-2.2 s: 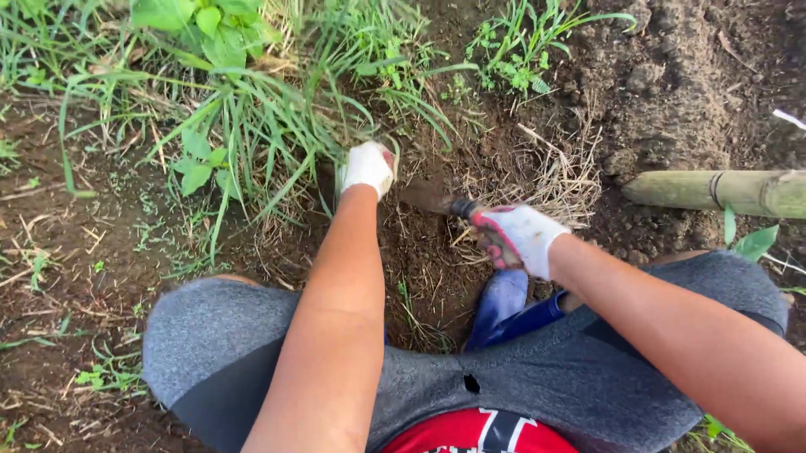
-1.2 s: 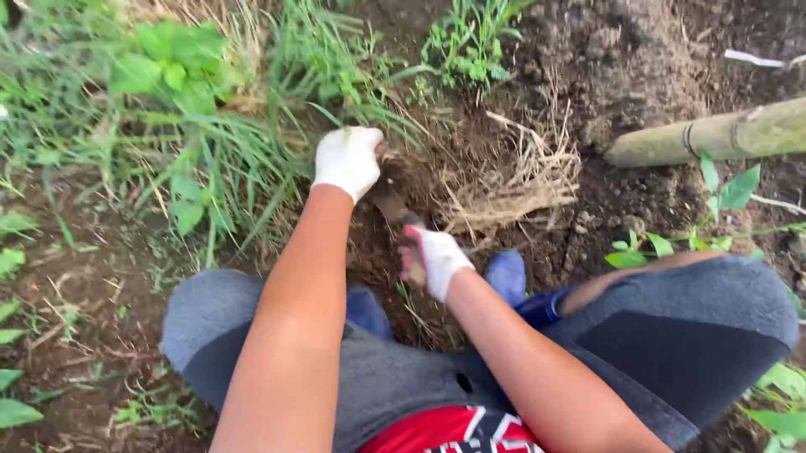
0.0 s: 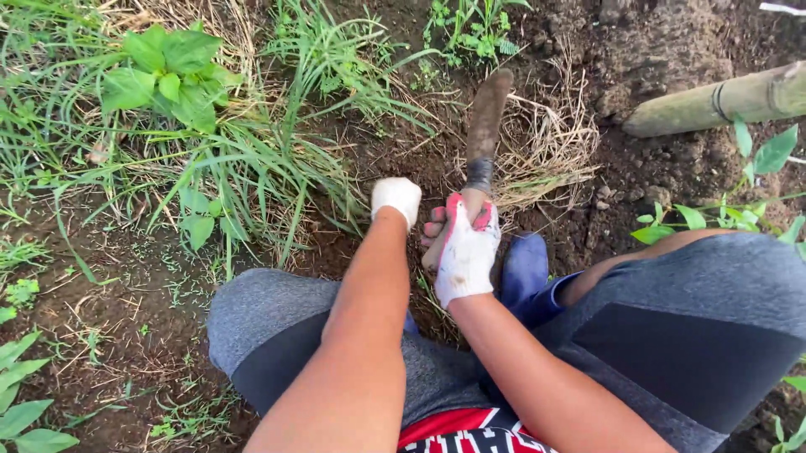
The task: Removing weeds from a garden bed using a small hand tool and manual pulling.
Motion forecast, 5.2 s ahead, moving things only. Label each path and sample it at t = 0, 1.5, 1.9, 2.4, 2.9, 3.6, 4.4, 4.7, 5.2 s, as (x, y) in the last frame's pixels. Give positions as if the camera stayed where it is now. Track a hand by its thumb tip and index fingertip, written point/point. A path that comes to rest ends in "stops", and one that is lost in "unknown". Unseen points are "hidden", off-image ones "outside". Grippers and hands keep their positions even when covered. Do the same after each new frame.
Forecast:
machete-like weeding knife: (480, 164) (360, 196) (367, 202) (368, 216) (326, 231) (281, 253) (384, 229) (460, 173) (574, 107)
left hand: (405, 207)/(404, 203) (196, 154)/(195, 138) (178, 169)/(177, 169) (194, 183)/(160, 160) (257, 257)/(234, 266) (232, 250)/(233, 248) (227, 212)/(226, 213) (196, 235)/(195, 227) (228, 189)/(229, 184)
right hand: (452, 197)/(459, 202) (381, 242)/(386, 241) (392, 248)/(390, 238) (387, 250)/(393, 252) (352, 257)/(364, 242) (318, 257)/(344, 258) (420, 258)/(422, 253) (500, 209)/(513, 186) (617, 124)/(635, 118)

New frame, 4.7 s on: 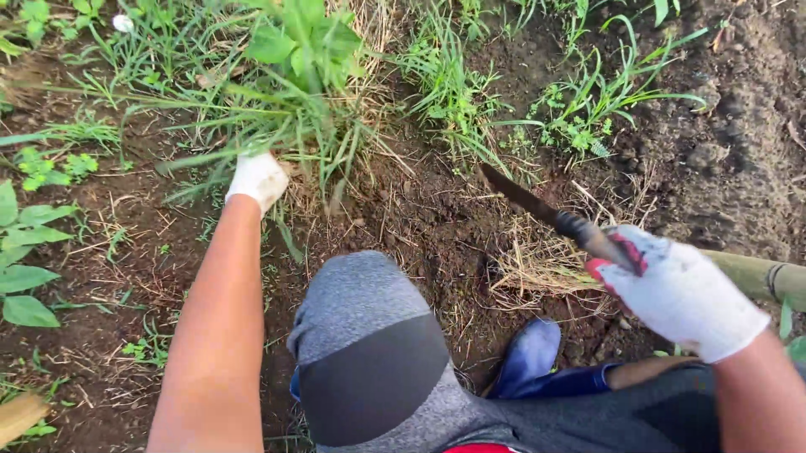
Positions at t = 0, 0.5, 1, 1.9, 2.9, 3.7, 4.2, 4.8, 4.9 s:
machete-like weeding knife: (560, 220) (683, 209) (686, 201) (728, 209) (719, 196) outside hidden hidden hidden
bundle of dry straw: (548, 267) (548, 267) (548, 267) (604, 260) (570, 216) (746, 53) hidden outside outside
left hand: (274, 171)/(274, 164) (352, 142)/(349, 139) (555, 226)/(539, 214) (577, 286)/(587, 253) (546, 238)/(547, 225) (703, 251)/(632, 174) unknown
right hand: (589, 266)/(605, 252) (719, 240)/(735, 242) (715, 227)/(721, 224) (754, 233)/(765, 235) (746, 221)/(750, 215) outside unknown

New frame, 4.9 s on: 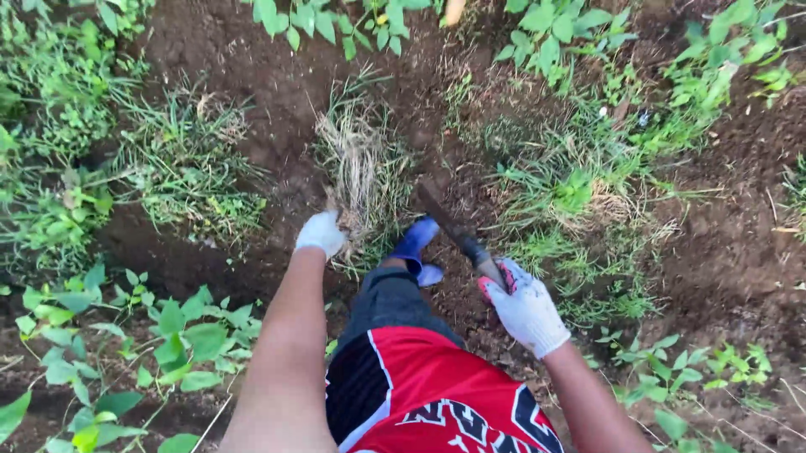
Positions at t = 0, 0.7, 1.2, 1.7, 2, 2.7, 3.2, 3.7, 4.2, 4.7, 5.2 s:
machete-like weeding knife: (462, 239) (610, 311) (574, 391) (549, 381) (583, 333) (551, 242) (552, 241) (615, 294) (631, 344) (627, 334) (571, 329)
left hand: (344, 228)/(335, 213) (530, 184)/(529, 172) (595, 236)/(600, 224) (595, 239)/(604, 229) (578, 213)/(584, 203) (372, 179)/(371, 172) (377, 182)/(373, 175) (445, 163)/(441, 156) (566, 208)/(565, 196) (621, 273)/(614, 263) (572, 273)/(568, 269)
right hand: (483, 280)/(494, 264) (600, 342)/(594, 347) (568, 391)/(562, 391) (543, 385)/(537, 383) (571, 355)/(568, 358) (555, 274)/(555, 280) (554, 265)/(555, 274) (612, 313)/(604, 319) (626, 355)/(620, 362) (621, 346)/(615, 352) (563, 336)/(557, 338)

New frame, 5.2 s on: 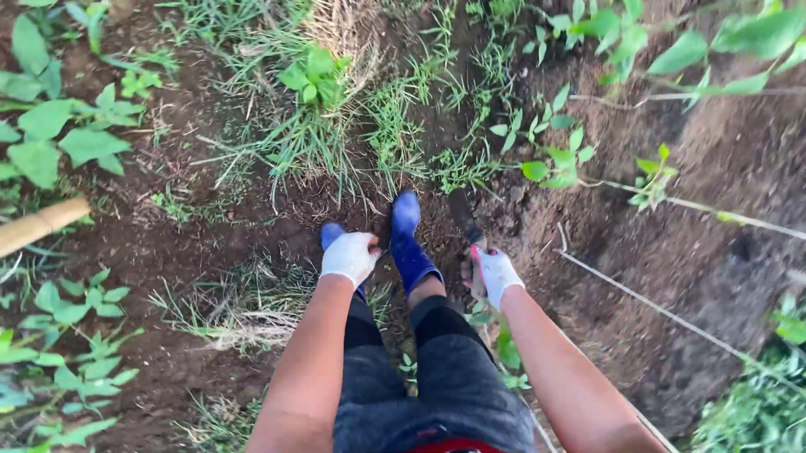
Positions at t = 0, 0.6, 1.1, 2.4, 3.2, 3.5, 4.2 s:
machete-like weeding knife: (469, 226) (441, 172) (435, 168) (441, 177) (440, 171) (437, 175) (427, 180)
clump of green grass weeds: (394, 136) (394, 136) (391, 140) (397, 145) (394, 152) stops
left hand: (378, 250)/(375, 242) (417, 164)/(424, 160) (399, 135)/(397, 137) (398, 145)/(395, 145) (392, 157)/(391, 157) stops
right hand: (471, 248)/(472, 254) (449, 193)/(449, 195) (444, 184)/(442, 187) (447, 194)/(446, 192) (450, 185)/(451, 187) (448, 185)/(449, 188) (436, 191)/(438, 191)

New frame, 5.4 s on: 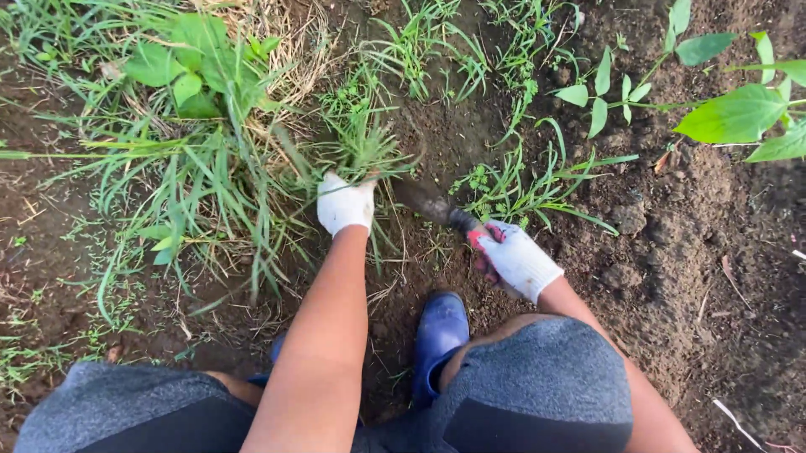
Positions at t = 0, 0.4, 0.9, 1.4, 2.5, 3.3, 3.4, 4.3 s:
machete-like weeding knife: (448, 214) (439, 219) (447, 213) (460, 219) (438, 212) (449, 188) (443, 187) (449, 176)
clump of green grass weeds: (356, 161) (386, 154) (374, 170) (380, 159) (367, 163) (357, 172) (360, 151) (354, 161)
left hand: (378, 180)/(347, 185) (387, 173)/(371, 162) (353, 179)/(352, 171) (371, 158)/(366, 151) (354, 180)/(348, 172) (339, 178)/(331, 162) (351, 166)/(338, 138) (333, 174)/(329, 168)
right hand: (472, 239)/(470, 245) (453, 236)/(455, 246) (468, 235)/(469, 238) (478, 244)/(478, 251) (454, 234)/(455, 240) (472, 210)/(473, 215) (463, 206)/(465, 216) (461, 191)/(469, 195)

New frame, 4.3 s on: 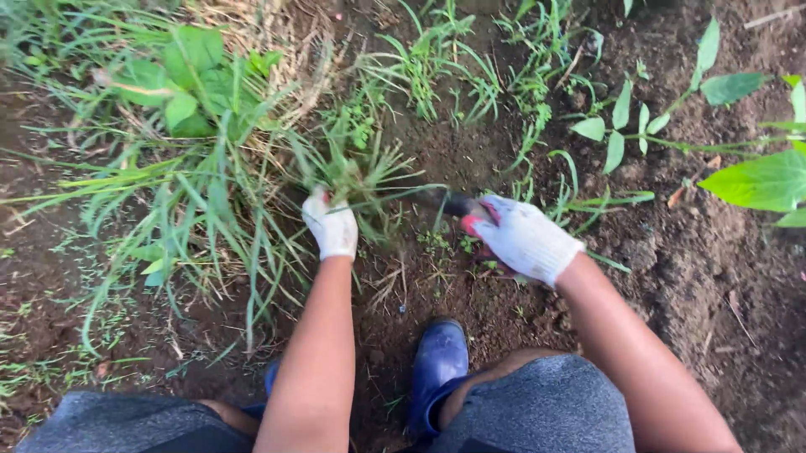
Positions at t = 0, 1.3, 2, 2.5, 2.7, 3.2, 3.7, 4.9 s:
machete-like weeding knife: (453, 204) (411, 183) (228, 225) (238, 265) (293, 253) (617, 229) (585, 336) (611, 298)
clump of green grass weeds: (353, 179) (272, 61) (105, 349) (98, 390) hidden hidden hidden hidden
small leafy weed tuft: (554, 204) (554, 204) (554, 204) (554, 204) (554, 204) (554, 204) (554, 204) (649, 237)
left hand: (330, 187)/(326, 180) (268, 95)/(272, 69) (161, 354)/(125, 348) (201, 279)/(195, 272) (218, 268)/(217, 250) (401, 321)/(410, 287) (511, 264)/(510, 200) (521, 226)/(524, 221)
right hand: (466, 223)/(474, 225) (462, 218)/(479, 207) (268, 233)/(290, 224) (275, 273)/(287, 240) (341, 273)/(361, 240) (674, 282)/(660, 277) (589, 388)/(581, 383) (617, 343)/(609, 339)

